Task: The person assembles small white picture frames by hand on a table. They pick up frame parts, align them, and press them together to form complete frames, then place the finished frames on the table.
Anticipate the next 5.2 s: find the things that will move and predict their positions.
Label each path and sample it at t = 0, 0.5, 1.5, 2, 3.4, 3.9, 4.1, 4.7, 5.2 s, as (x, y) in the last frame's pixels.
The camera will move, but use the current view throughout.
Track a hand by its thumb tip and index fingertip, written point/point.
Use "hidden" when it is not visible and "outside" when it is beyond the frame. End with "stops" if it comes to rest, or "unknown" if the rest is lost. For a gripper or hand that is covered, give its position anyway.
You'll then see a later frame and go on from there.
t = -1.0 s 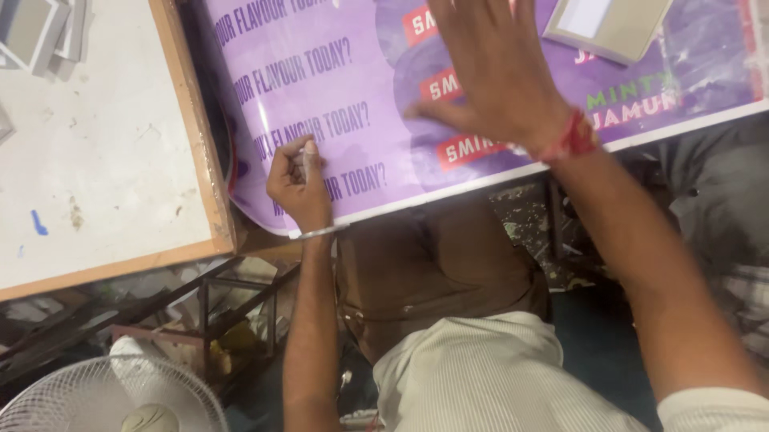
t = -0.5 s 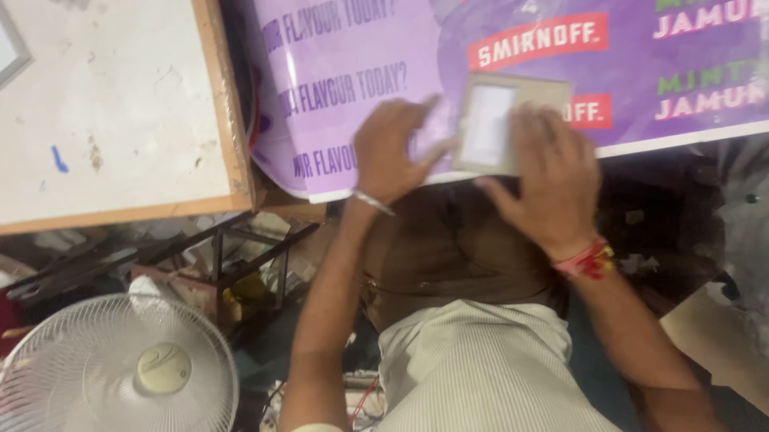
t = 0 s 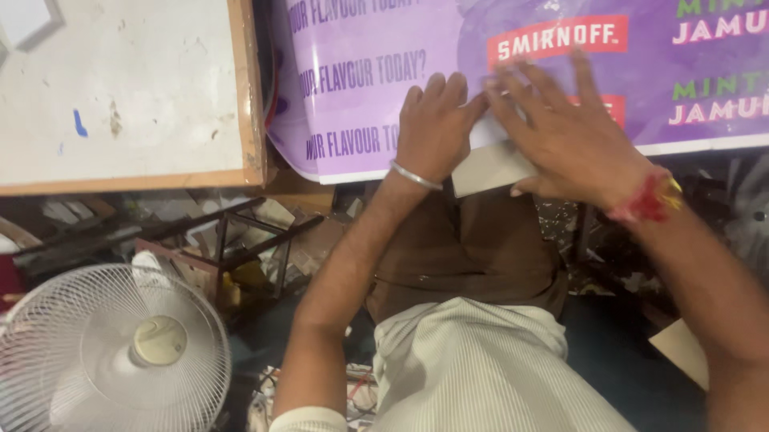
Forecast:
small white-edged cardboard frame: (495, 146) (481, 143) (469, 118) (483, 146) (463, 121) (470, 132) (471, 128) (470, 123) (483, 122)
left hand: (462, 117)/(481, 102) (502, 182)/(445, 121) (440, 148)/(394, 93) (454, 135)/(468, 86) (443, 97)/(438, 53) (468, 70)/(448, 72) (467, 60)/(448, 63) (444, 117)/(427, 116) (444, 134)/(427, 134)
right hand: (517, 193)/(491, 87) (520, 187)/(489, 115) (498, 185)/(498, 137) (511, 178)/(469, 98) (465, 178)/(475, 108) (472, 183)/(479, 112) (472, 179)/(481, 107) (474, 177)/(481, 107) (479, 174)/(489, 108)

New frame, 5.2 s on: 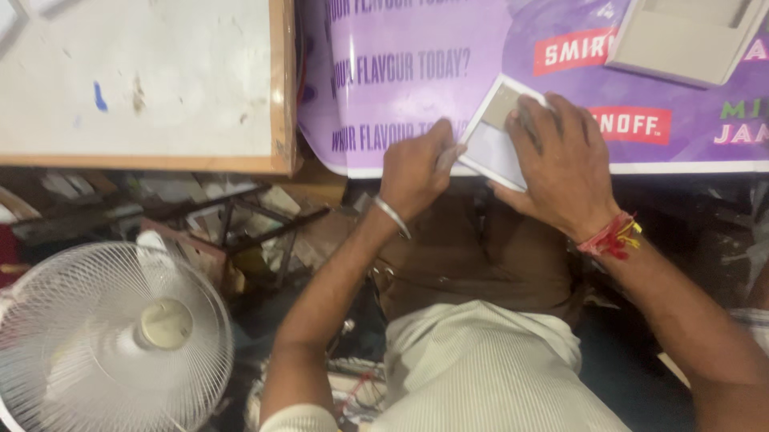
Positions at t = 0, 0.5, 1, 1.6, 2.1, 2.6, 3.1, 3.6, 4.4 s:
small white-edged cardboard frame: (509, 132) (523, 116) (503, 145) (489, 162) (497, 151) (481, 140) (484, 147) (498, 189) hidden
grey cardboard frame with window: (687, 26) (687, 26) (687, 26) (687, 26) (687, 26) (687, 26) (687, 26) (686, 17) (537, 119)
left hand: (466, 141)/(448, 140) (473, 74)/(458, 55) (432, 120)/(393, 92) (488, 126)/(496, 63) (456, 139)/(463, 104) (485, 152)/(456, 89) (444, 151)/(416, 100) (460, 216)/(529, 124) (508, 102)/(539, 43)
right hand: (500, 182)/(514, 116) (496, 202)/(525, 113) (488, 208)/(512, 143) (503, 133)/(498, 101) (513, 100)/(512, 102) (504, 93)/(505, 104) (511, 99)/(509, 113) (603, 84)/(627, 47) (539, 175)/(543, 71)

